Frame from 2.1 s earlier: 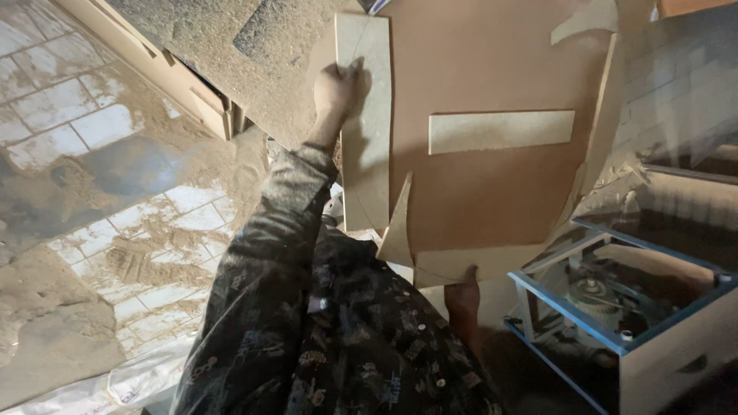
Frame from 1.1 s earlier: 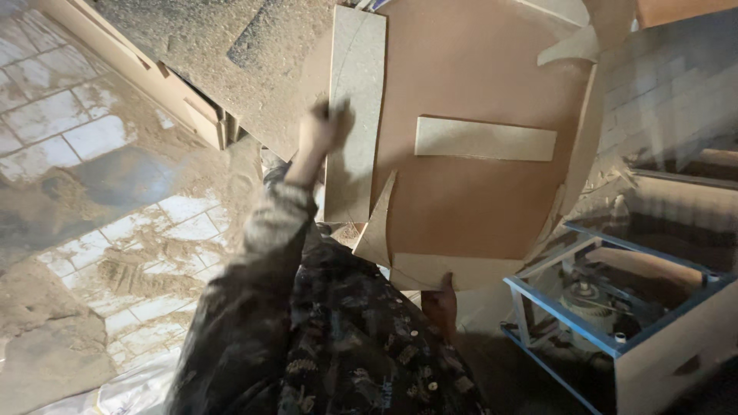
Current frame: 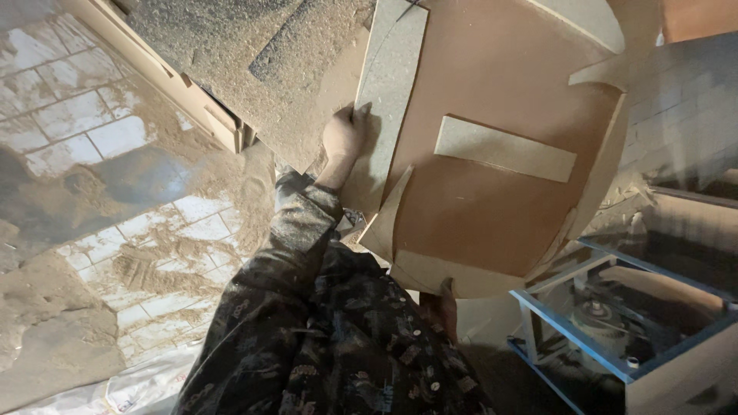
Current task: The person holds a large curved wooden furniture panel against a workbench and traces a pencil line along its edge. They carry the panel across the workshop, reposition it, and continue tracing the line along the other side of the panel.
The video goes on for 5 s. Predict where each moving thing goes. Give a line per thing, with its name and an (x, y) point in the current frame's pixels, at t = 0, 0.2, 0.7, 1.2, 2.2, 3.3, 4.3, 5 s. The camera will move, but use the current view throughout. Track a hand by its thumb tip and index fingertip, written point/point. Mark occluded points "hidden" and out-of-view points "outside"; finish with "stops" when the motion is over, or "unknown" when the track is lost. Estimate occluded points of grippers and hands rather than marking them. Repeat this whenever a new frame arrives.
round wooden panel with glued strips: (489, 141) (492, 141) (509, 122) (509, 129) (484, 149) (493, 144) (490, 143) (484, 146)
left hand: (371, 98)/(364, 106) (375, 93)/(365, 106) (394, 63)/(385, 79) (396, 59)/(384, 75) (342, 117)/(338, 121) (342, 90)/(337, 94) (355, 38)/(345, 56) (339, 182)/(329, 185)
right hand: (453, 274)/(431, 264) (452, 268)/(423, 262) (471, 254)/(459, 243) (462, 247)/(455, 241) (481, 281)/(471, 268) (473, 281)/(460, 268) (439, 268)/(437, 280) (432, 271)/(417, 265)

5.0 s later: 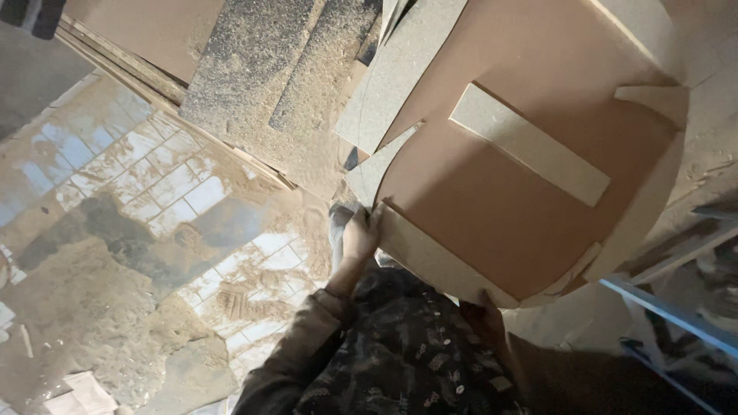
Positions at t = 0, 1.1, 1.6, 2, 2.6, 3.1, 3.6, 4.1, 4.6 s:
round wooden panel with glued strips: (519, 143) (555, 100) (565, 119) (530, 143) (527, 144) (519, 146) (512, 146) (516, 141) (510, 140)
left hand: (375, 208)/(368, 212) (395, 129)/(390, 142) (401, 141)/(390, 155) (377, 175)/(367, 185) (376, 168)/(369, 175) (373, 153)/(365, 162) (370, 137)/(363, 151) (376, 123)/(364, 137) (374, 120)/(365, 137)
right hand: (489, 282)/(471, 277) (462, 254)/(461, 253) (513, 268)/(507, 250) (619, 265)/(596, 246) (606, 269)/(583, 249) (564, 274)/(560, 258) (569, 278)/(550, 261) (563, 281)/(545, 262) (558, 280)/(541, 260)

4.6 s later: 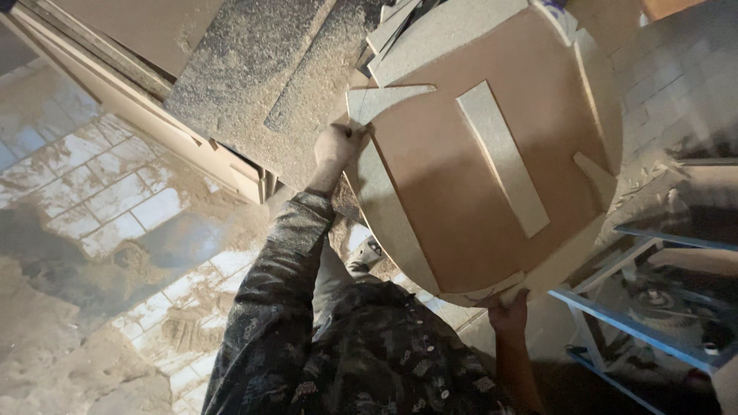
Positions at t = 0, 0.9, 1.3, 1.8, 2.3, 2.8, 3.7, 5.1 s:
round wooden panel with glued strips: (489, 154) (488, 144) (488, 145) (492, 140) (491, 142) (489, 148) (495, 142) (503, 142)
left hand: (364, 130)/(354, 147) (367, 123)/(356, 136) (365, 119)/(357, 132) (381, 97)/(368, 107) (347, 123)/(342, 122) (377, 183)/(369, 196) (379, 164)/(372, 181) (379, 143)/(367, 153)
right hand: (531, 284)/(514, 267) (531, 266)/(509, 255) (528, 268)/(506, 252) (530, 262)/(507, 245) (530, 268)/(510, 252) (515, 282)/(491, 269) (548, 267)/(519, 247) (534, 264)/(517, 256)

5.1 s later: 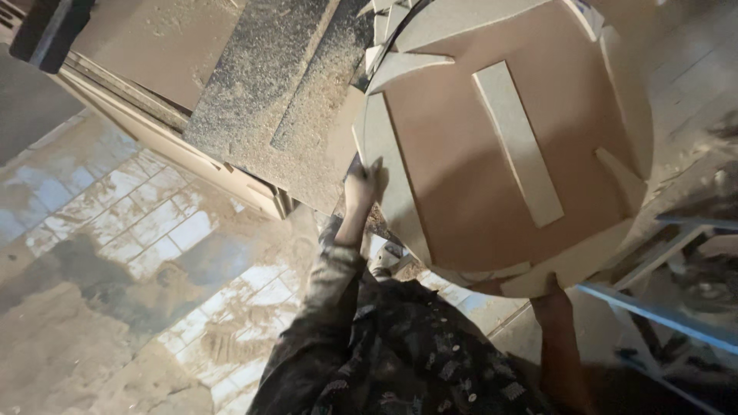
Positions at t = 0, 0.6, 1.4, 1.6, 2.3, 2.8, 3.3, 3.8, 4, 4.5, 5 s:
round wooden panel with glued strips: (507, 143) (502, 155) (500, 152) (501, 150) (517, 117) (507, 156) (508, 149) (513, 137) (520, 124) (512, 148) (513, 148)
left hand: (382, 156)/(372, 166) (373, 165)/(364, 178) (368, 163)/(362, 164) (368, 151)/(366, 160) (389, 87)/(384, 107) (367, 138)/(364, 151) (366, 131)/(375, 146) (377, 122)/(376, 133) (384, 103)/(383, 113) (370, 143)/(373, 154) (375, 150)/(371, 156)
right hand: (554, 266)/(536, 258) (528, 284)/(520, 281) (516, 282)/(499, 271) (492, 287)/(490, 282) (517, 252)/(502, 241) (546, 287)/(562, 282) (544, 279)/(534, 269) (520, 269)/(512, 260) (517, 261)/(517, 253) (512, 292)/(506, 290) (521, 292)/(504, 286)

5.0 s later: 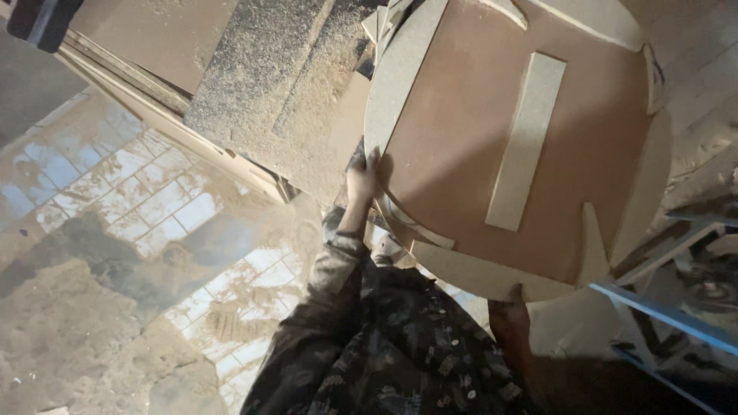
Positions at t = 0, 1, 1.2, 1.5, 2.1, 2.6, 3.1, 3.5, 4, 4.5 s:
round wooden panel with glued strips: (519, 141) (517, 142) (517, 143) (513, 142) (509, 138) (506, 138) (508, 134) (508, 127) (540, 165) (530, 301)
left hand: (377, 139)/(373, 145) (376, 122)/(373, 135) (375, 124)/(373, 139) (380, 114)/(377, 125) (381, 94)/(380, 109) (376, 128)/(374, 142) (377, 102)/(371, 118) (384, 82)/(380, 103) (490, 146)/(475, 122) (558, 264)/(556, 244)
right hand: (520, 286)/(503, 279) (500, 279)/(477, 280) (495, 278)/(466, 289) (491, 279)/(460, 282) (485, 290)/(464, 281) (474, 272)/(452, 264) (465, 261)/(448, 254) (456, 254)/(440, 260) (527, 290)/(505, 284) (476, 376)/(460, 376)

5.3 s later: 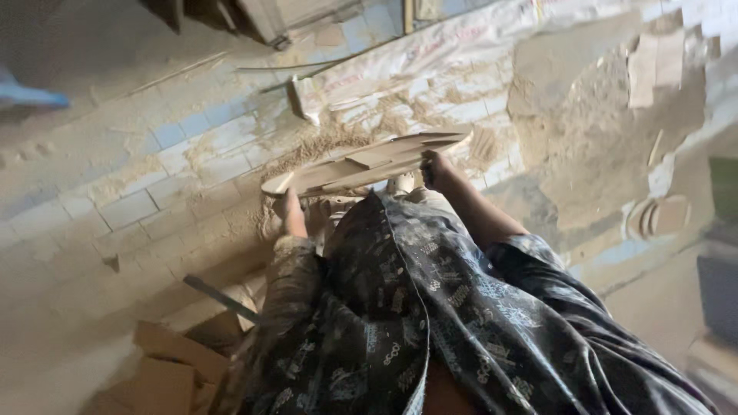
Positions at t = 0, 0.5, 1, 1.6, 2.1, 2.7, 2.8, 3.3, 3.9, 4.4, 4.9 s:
round wooden panel with glued strips: (367, 165) (411, 160) (413, 148) (462, 107) (559, 40) outside outside outside outside outside hidden
left hand: (292, 170)/(284, 178) (386, 193)/(382, 165) (398, 168)/(391, 154) (457, 98)/(446, 106) (548, 43)/(535, 54) outside outside outside outside outside outside
right hand: (413, 142)/(418, 157) (407, 155)/(400, 177) (481, 211)/(471, 213) (520, 234)/(513, 236) (639, 175)/(628, 181) (736, 104)/(721, 109) outside outside outside outside outside

